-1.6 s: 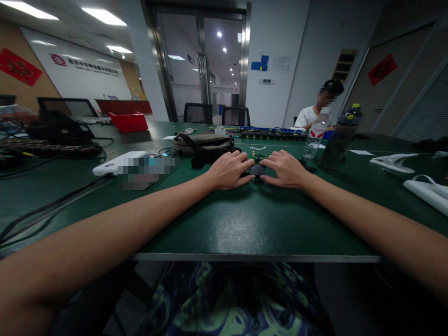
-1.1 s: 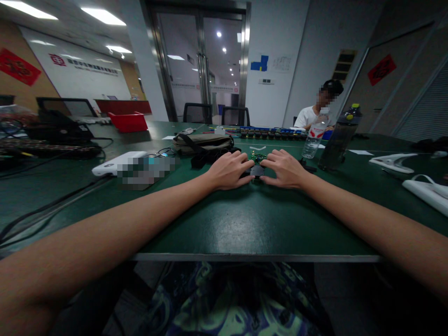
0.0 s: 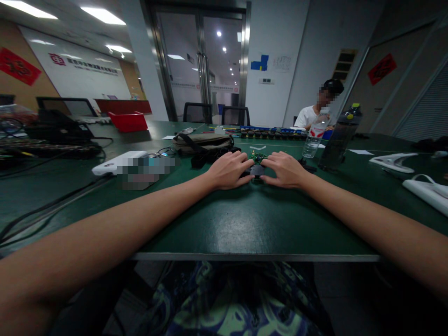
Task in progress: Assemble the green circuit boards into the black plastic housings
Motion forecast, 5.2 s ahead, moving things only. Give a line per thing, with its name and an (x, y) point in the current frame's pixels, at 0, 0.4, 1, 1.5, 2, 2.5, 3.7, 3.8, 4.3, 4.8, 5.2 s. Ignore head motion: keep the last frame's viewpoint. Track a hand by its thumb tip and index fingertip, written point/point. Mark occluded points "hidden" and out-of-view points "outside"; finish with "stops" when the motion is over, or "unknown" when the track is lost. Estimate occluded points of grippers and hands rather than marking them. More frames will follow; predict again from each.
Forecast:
right hand: (260, 178)/(262, 170) (260, 178)/(263, 170) (261, 180)/(264, 170) (273, 167)/(276, 172) (267, 161)/(277, 174) (268, 160)/(275, 174) (273, 162)/(272, 171) (273, 162)/(272, 170) (278, 167)/(272, 170) (276, 169)/(265, 169) (265, 175)/(258, 164)

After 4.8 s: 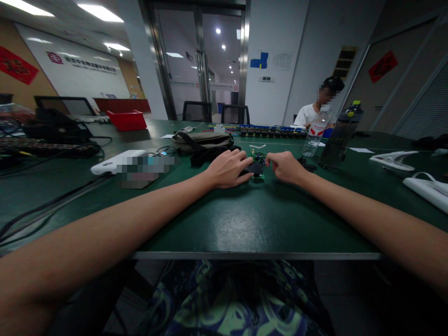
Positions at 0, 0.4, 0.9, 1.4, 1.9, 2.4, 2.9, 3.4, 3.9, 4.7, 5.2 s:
right hand: (275, 168)/(265, 168) (265, 173)/(257, 163) (260, 175)/(257, 165) stops

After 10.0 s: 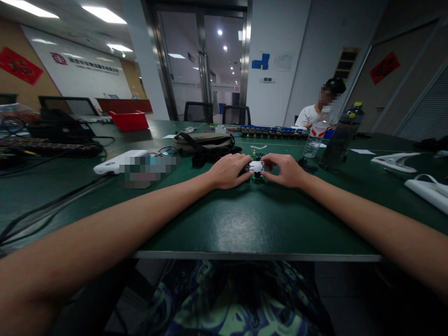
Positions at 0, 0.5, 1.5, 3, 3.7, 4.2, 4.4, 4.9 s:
left hand: (253, 174)/(250, 167) (253, 175)/(250, 168) (246, 180)/(253, 164) (251, 180)/(254, 167) (253, 176)/(251, 167) (241, 178)/(248, 166) (241, 178)/(248, 165) (246, 177)/(252, 163)

